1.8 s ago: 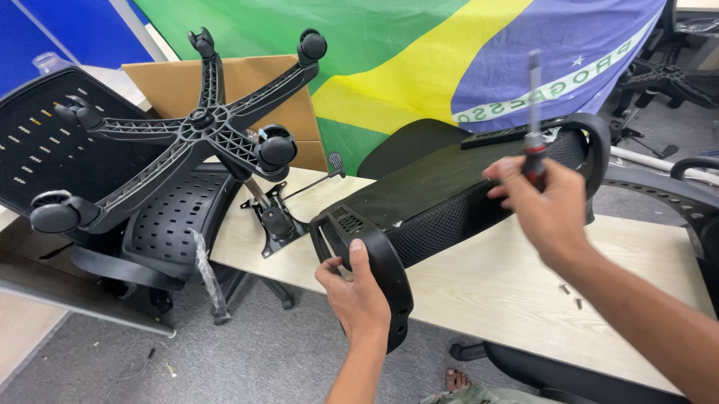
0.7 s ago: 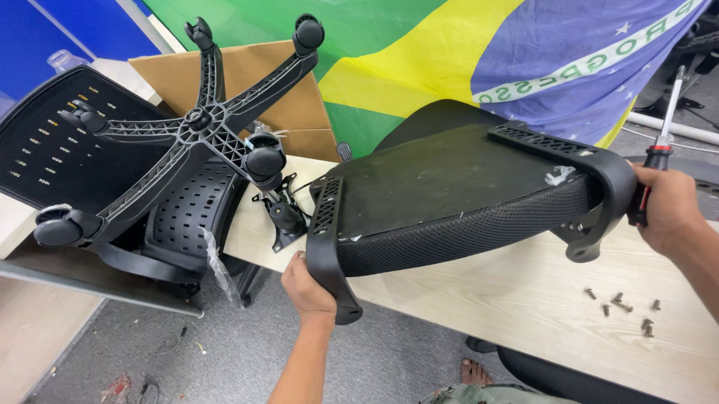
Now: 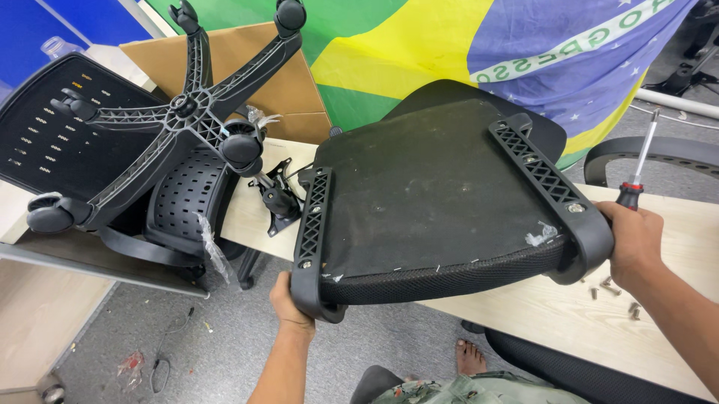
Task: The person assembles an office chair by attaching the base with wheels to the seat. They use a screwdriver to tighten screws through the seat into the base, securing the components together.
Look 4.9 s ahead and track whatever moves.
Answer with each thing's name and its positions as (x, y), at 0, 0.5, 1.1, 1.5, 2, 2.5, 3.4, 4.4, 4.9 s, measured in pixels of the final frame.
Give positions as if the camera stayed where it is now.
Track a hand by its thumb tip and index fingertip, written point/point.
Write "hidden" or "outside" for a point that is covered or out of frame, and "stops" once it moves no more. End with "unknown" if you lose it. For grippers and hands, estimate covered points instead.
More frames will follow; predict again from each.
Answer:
black chair seat with armrests: (433, 202) (421, 213) (407, 217) (389, 214) (351, 233) (366, 218) stops
red and black screwdriver: (633, 185) (634, 252) (604, 311) (579, 287) (607, 242) (579, 161) (549, 139) (550, 140) (540, 137)
left hand: (287, 271)/(301, 272) (299, 268)/(312, 277) (302, 251)/(312, 264) (294, 251)/(302, 265) (315, 222)/(305, 210) (373, 284)/(357, 241) (372, 282)/(359, 242) stops
right hand: (596, 207)/(592, 213) (597, 261)/(598, 276) (570, 319)/(562, 333) (558, 308)/(551, 324) (610, 250)/(633, 244) (587, 161)/(604, 141) (565, 138)/(565, 120) (565, 143)/(566, 122) (561, 135)/(558, 125)

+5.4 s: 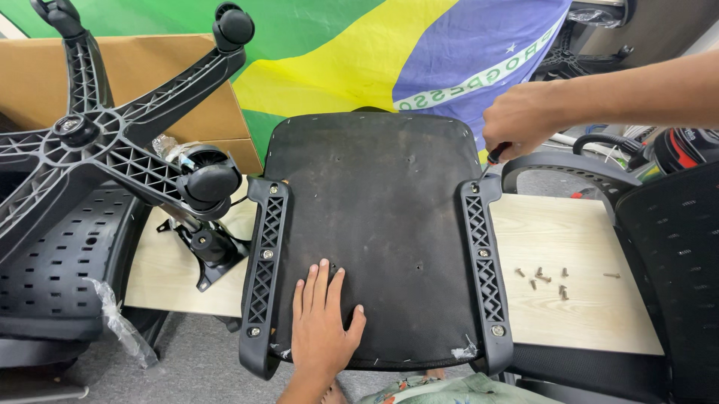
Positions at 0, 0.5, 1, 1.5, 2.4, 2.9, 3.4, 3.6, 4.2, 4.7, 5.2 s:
red and black screwdriver: (492, 158) (490, 162) (504, 161) (465, 189) (317, 188) (324, 154) (335, 182) (325, 192) (295, 202) (283, 174) (261, 253)
five-star wheeled chair base with column and mounting plate: (85, 141) (85, 141) (85, 141) (85, 141) (85, 141) (97, 148) (51, 176) (55, 173) (65, 167) (76, 164) (80, 158)
left hand: (358, 309)/(337, 271) (357, 310)/(337, 272) (358, 312)/(337, 275) (358, 314)/(340, 273) (52, 312)/(62, 307) outside (117, 312)/(173, 317) (121, 308)/(172, 302) (61, 301)/(116, 290) (88, 265)/(119, 257) outside/(30, 250)
right hand: (507, 159)/(507, 150) (496, 167)/(506, 156) (513, 168)/(511, 157) (465, 196)/(491, 210) (283, 182)/(277, 175) (292, 143)/(298, 149) (306, 190)/(302, 185) (297, 205)/(292, 196) (271, 207)/(267, 210) (250, 192)/(232, 193) (269, 204)/(261, 210)

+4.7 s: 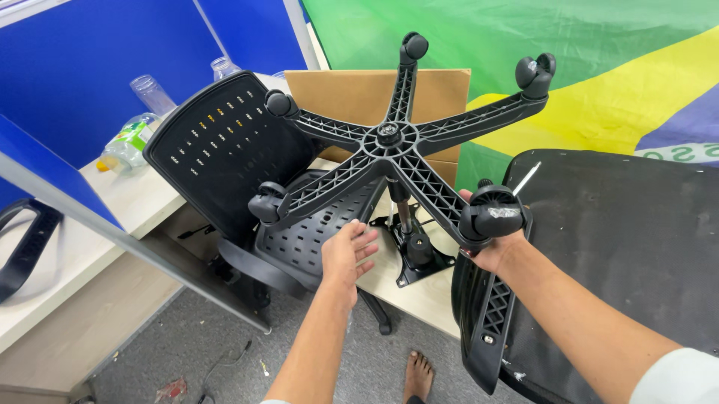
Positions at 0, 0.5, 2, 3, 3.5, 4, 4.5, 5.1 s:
red and black screwdriver: (520, 186) (474, 256) (436, 202) (433, 194) (443, 174) (452, 160) (438, 159) (406, 158)
five-star wheeled chair base with column and mounting plate: (390, 146) (397, 142) (398, 147) (394, 139) (396, 123) (401, 111) (388, 115) (351, 131)
left hand: (353, 225)/(363, 226) (294, 226)/(316, 204) (345, 146)/(362, 154) (365, 154)/(370, 142) (364, 147)/(367, 128) (365, 141)/(365, 114) (358, 146)/(358, 121) (335, 169)/(342, 168)
right hand: (478, 197)/(464, 195) (492, 213)/(485, 216) (467, 154)/(456, 177) (452, 155)/(439, 161) (457, 134)/(445, 142) (465, 121)/(450, 129) (448, 123)/(430, 133) (401, 125)/(404, 133)

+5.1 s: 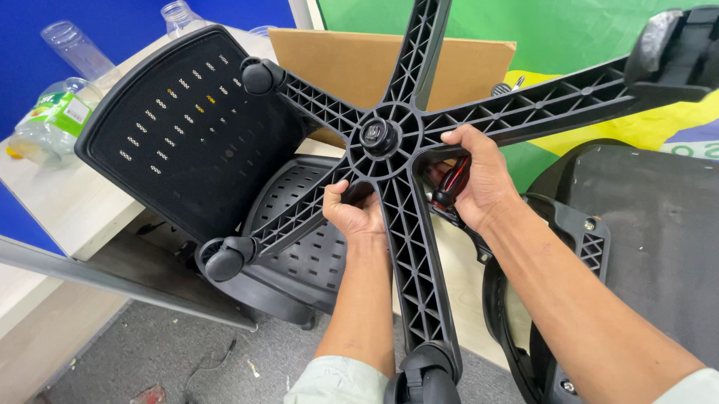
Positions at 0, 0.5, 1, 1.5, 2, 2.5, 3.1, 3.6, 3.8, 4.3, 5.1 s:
red and black screwdriver: (455, 180) (428, 185) (396, 172) (401, 150) (493, 129) outside outside outside outside outside outside
five-star wheeled chair base with column and mounting plate: (385, 144) (349, 155) (325, 158) (322, 151) (413, 135) outside hidden outside outside outside outside
left hand: (342, 181)/(350, 179) (318, 203)/(329, 202) (299, 215)/(307, 218) (296, 206)/(303, 213) (315, 177)/(323, 182) (369, 154)/(377, 157) (634, 75)/(674, 60) outside outside outside (653, 92)/(614, 85)
right hand: (451, 134)/(452, 143) (403, 132)/(413, 142) (342, 115)/(359, 96) (324, 92)/(343, 63) (407, 36)/outside outside unknown

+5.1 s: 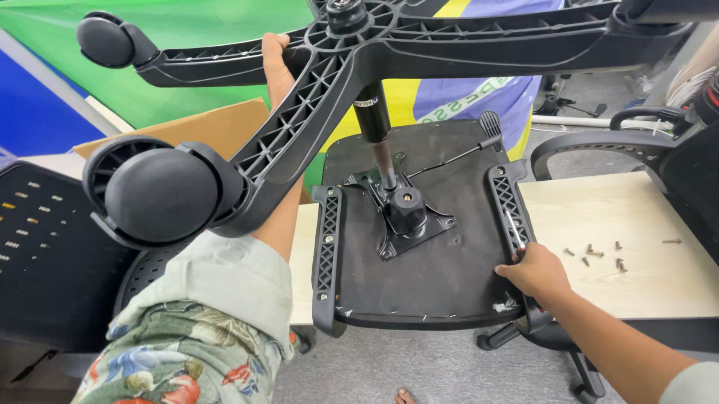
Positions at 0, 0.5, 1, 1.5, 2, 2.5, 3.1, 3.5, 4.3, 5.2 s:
red and black screwdriver: (519, 245) (516, 243) (520, 250) (512, 242) (476, 229) (471, 226) (468, 218) (470, 225) (469, 239) (470, 238)
five-star wheeled chair base with column and mounting plate: (359, 67) (374, 89) stops
left hand: (270, 112)/(274, 113) (327, 230)/(321, 248) (365, 292)/(330, 256) (407, 274)/(367, 238) (411, 277)/(374, 239) (410, 279)/(385, 232) (410, 275)/(387, 231) (407, 273)/(383, 227) (401, 276)/(374, 223) (399, 276)/(370, 216)
right hand: (498, 271)/(518, 269) (503, 265)/(521, 266) (511, 268)/(520, 274) (499, 260)/(509, 263) (466, 243)/(462, 207) (469, 243)/(454, 206) (459, 232)/(454, 209) (461, 239)/(456, 216) (461, 255)/(455, 226) (462, 256)/(454, 225)

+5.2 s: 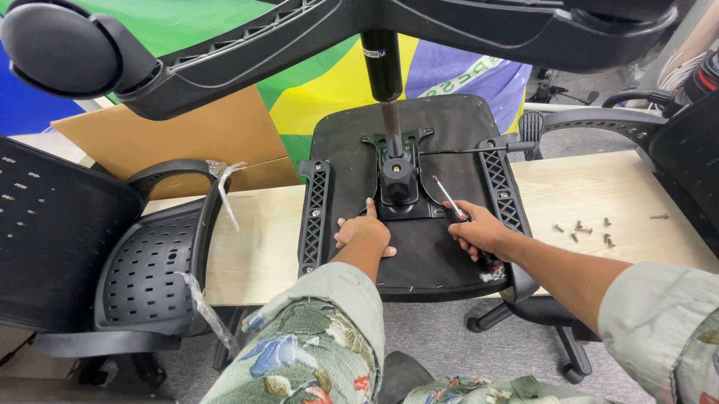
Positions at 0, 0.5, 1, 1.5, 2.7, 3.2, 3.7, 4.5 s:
red and black screwdriver: (462, 218) (460, 215) (466, 210) (468, 206) stops
left hand: (390, 255)/(364, 196) (392, 252)/(364, 194) (380, 232)/(352, 205) (380, 237)/(356, 205) (377, 238)/(359, 213) (376, 238)/(360, 214) (377, 238)/(358, 215) (373, 223)/(358, 214)
right hand: (453, 234)/(446, 205) (453, 233)/(446, 207) (449, 220)/(446, 205) (448, 210)/(445, 209) (453, 213)/(451, 207) (452, 214)/(450, 207) (450, 212)/(450, 206) (444, 216)/(454, 208)

